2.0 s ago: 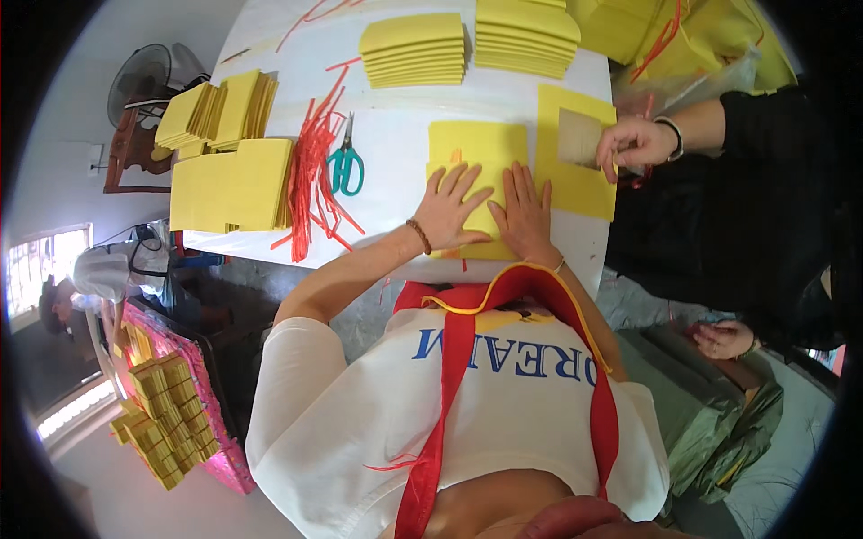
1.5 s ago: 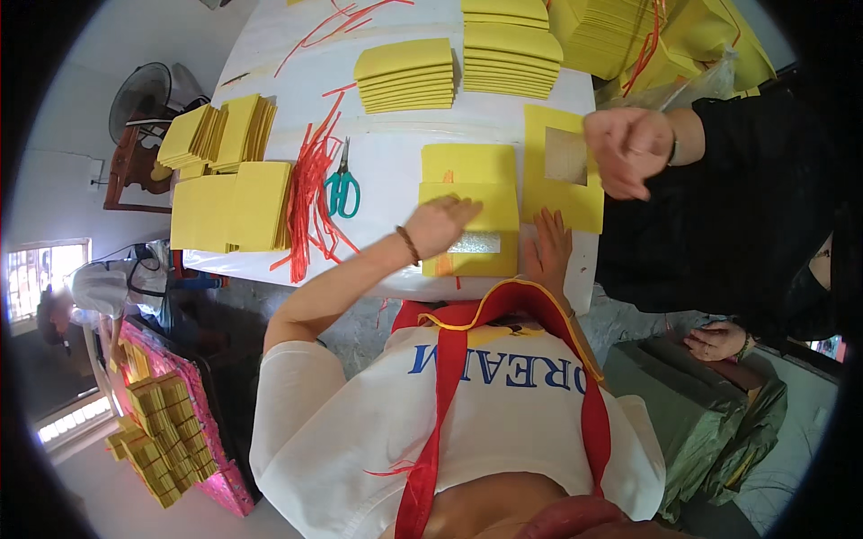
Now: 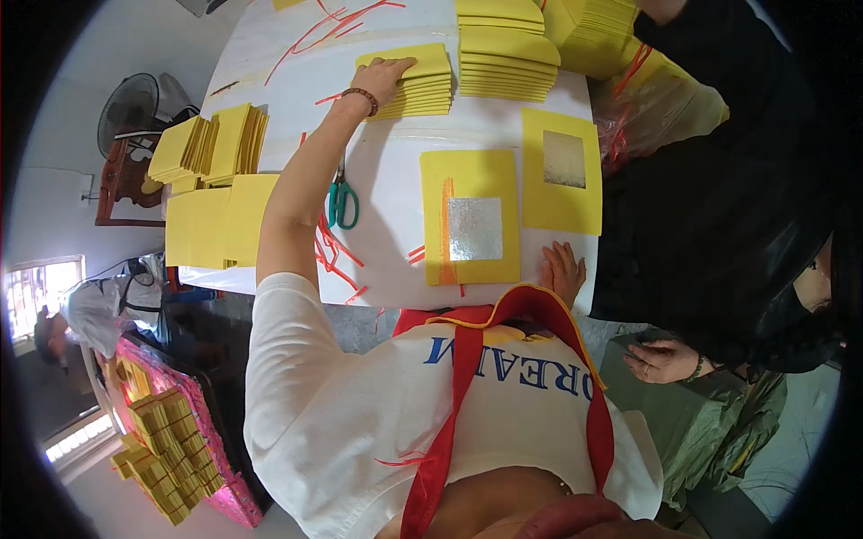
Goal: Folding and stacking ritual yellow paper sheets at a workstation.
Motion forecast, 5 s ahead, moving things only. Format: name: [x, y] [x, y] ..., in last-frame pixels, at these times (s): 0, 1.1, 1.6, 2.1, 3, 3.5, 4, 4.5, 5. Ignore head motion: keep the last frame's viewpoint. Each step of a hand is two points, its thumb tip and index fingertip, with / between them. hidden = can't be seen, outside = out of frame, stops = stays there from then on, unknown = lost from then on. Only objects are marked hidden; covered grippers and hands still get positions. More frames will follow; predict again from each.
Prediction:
left hand: [392, 80]/[412, 60] [409, 92]/[410, 66] [409, 88]/[410, 65] [407, 94]/[409, 63] [404, 89]/[416, 60] [405, 90]/[413, 62] [403, 99]/[415, 73] [410, 83]/[411, 77] [383, 81]/[350, 94]

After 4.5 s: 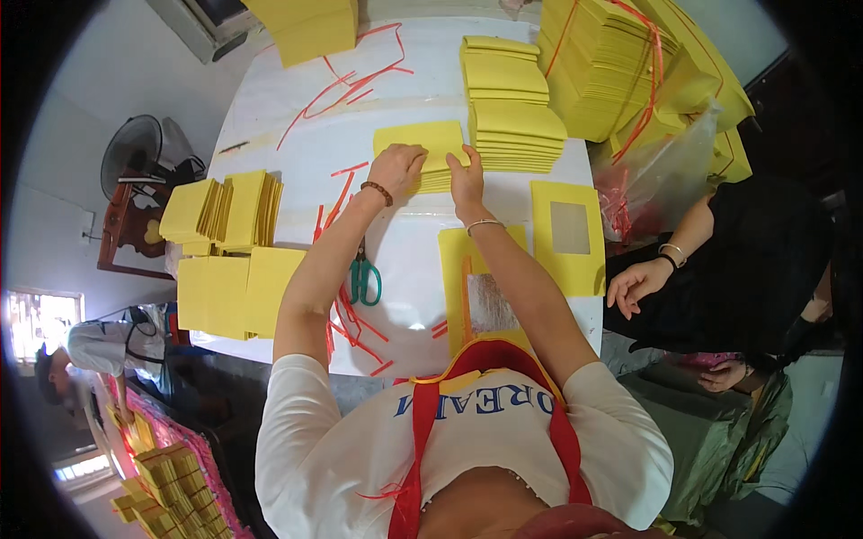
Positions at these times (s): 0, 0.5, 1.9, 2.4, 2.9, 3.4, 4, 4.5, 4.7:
stack of folded yellow papers: [423, 154] [417, 156] [432, 197] [436, 180] [411, 171] [426, 177] [425, 179] [418, 186] [423, 206]
left hand: [421, 157]/[421, 150] [393, 152]/[358, 163] [413, 233]/[387, 169] [349, 195]/[350, 152] [406, 201]/[349, 154] [420, 226]/[380, 158] [421, 220]/[388, 164] [418, 197]/[402, 168] [419, 212]/[401, 191]
right hand: [446, 155]/[459, 149] [446, 158]/[460, 147] [454, 226]/[473, 162] [467, 203]/[465, 182] [462, 204]/[457, 171] [435, 216]/[436, 164] [432, 212]/[438, 161] [428, 197]/[431, 161] [430, 208]/[431, 181]

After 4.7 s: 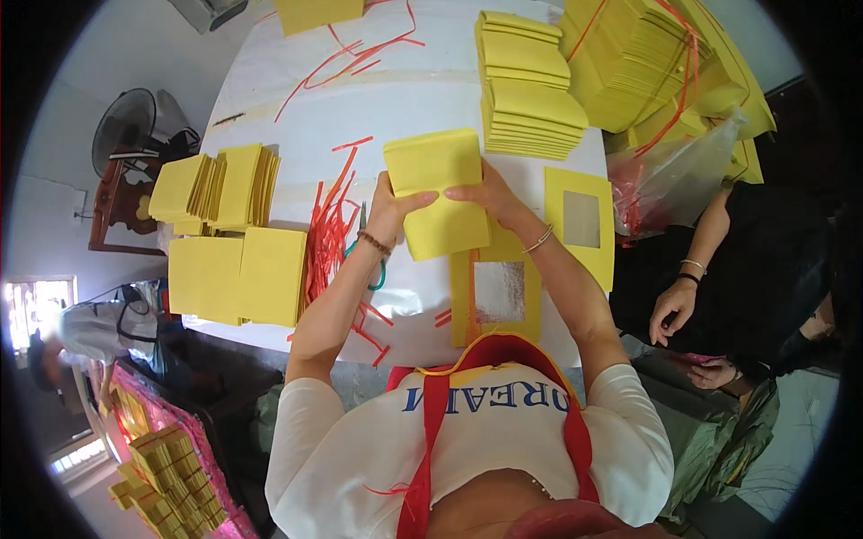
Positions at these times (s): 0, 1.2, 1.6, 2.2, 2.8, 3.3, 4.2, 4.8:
stack of folded yellow papers: [437, 189] [438, 155] [407, 74] [431, 25] [441, 26] [440, 25] [444, 35] hidden
left hand: [432, 194]/[413, 171] [411, 162]/[393, 152] [389, 80]/[387, 79] [420, 24]/[405, 48] [428, 18]/[414, 48] [427, 17]/[413, 45] [407, 101]/[401, 95] [455, 296]/[440, 270]
right hand: [446, 192]/[447, 162] [466, 179]/[473, 152] [516, 202]/[535, 169] [565, 329]/[585, 315] [563, 332]/[578, 319] [563, 332]/[577, 318] [565, 322]/[579, 307] [541, 303]/[545, 283]

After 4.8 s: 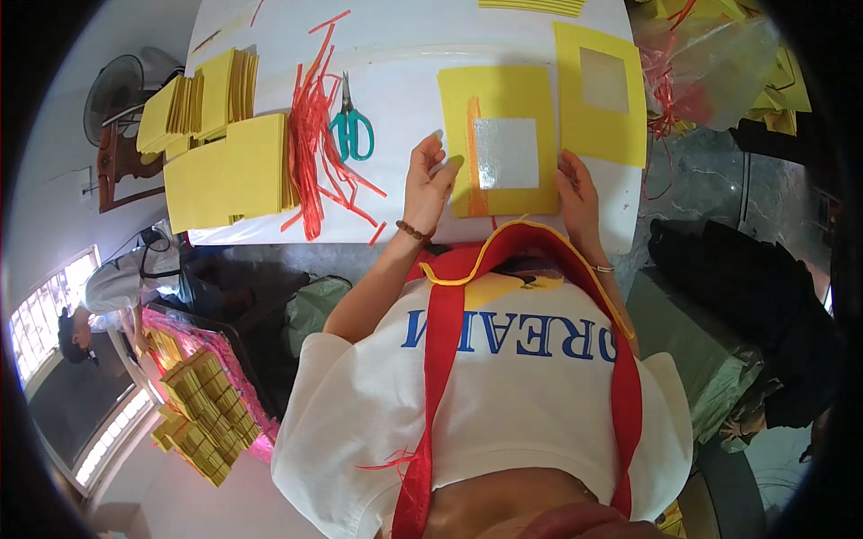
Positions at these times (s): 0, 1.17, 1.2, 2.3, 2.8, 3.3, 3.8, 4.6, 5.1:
yellow paper sheets with silver foil and orange stripe: [499, 141] [499, 141] [499, 141] [498, 131] stops
left hand: [455, 163]/[437, 135] [455, 163]/[444, 137] [452, 163]/[442, 136] [471, 195]/[471, 179] [469, 171]/[467, 162] [467, 167]/[463, 165] [463, 166]/[462, 163] [463, 183]/[463, 176] [460, 190]/[470, 181]
right hand: [559, 174]/[564, 153] [554, 159]/[556, 141] [556, 160]/[558, 141] [547, 173]/[543, 162] [544, 180]/[544, 164] [541, 177]/[544, 160] [541, 179]/[544, 160] [539, 184]/[552, 151] [542, 181]/[553, 150]

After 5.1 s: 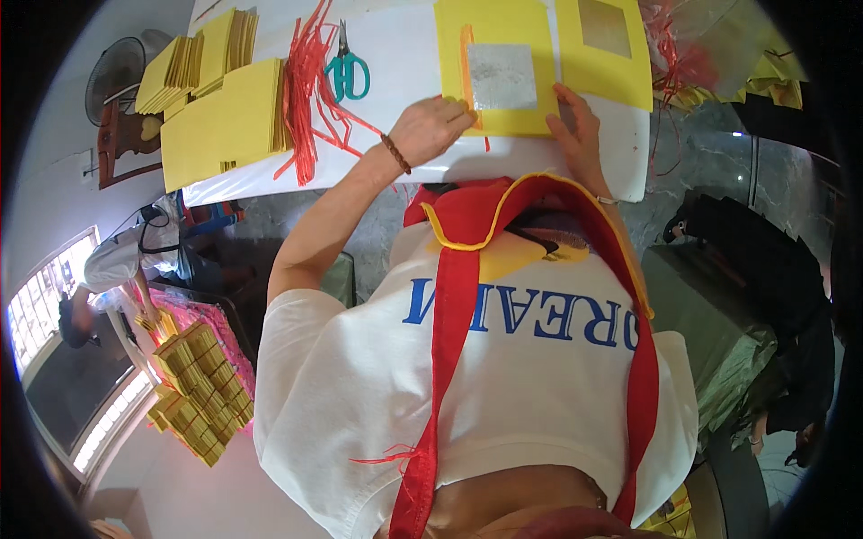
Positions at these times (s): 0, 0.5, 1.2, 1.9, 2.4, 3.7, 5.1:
left hand: [460, 127]/[470, 118] [465, 129]/[473, 119] [463, 131]/[469, 121] [466, 128]/[469, 116] [462, 121]/[464, 111] [462, 120]/[485, 102] [458, 103]/[471, 77]

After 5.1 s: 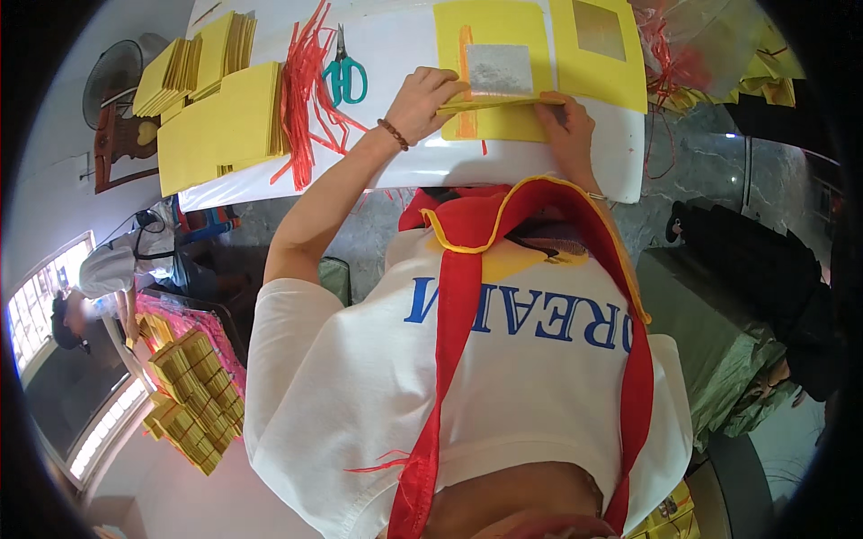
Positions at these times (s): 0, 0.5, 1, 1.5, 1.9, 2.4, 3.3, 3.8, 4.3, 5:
yellow paper sheets with silver foil and orange stripe: [494, 63] [504, 89] [520, 97] [507, 70] [514, 79] [526, 73] [511, 108] [510, 96] [505, 92] [497, 95]
left hand: [454, 106]/[467, 80] [448, 117]/[470, 105] [496, 155]/[517, 127] [439, 62]/[434, 22] [431, 68]/[426, 17] [415, 58]/[406, 21] [456, 132]/[482, 121] [464, 102]/[458, 108] [461, 106]/[455, 113] [458, 108]/[429, 76]
right hand: [538, 110]/[546, 95] [562, 115]/[576, 92] [560, 115]/[558, 100] [558, 122]/[561, 98] [556, 127]/[564, 98] [571, 105]/[569, 96] [560, 147]/[567, 115] [541, 120]/[548, 97] [548, 108]/[571, 80] [538, 108]/[541, 93]

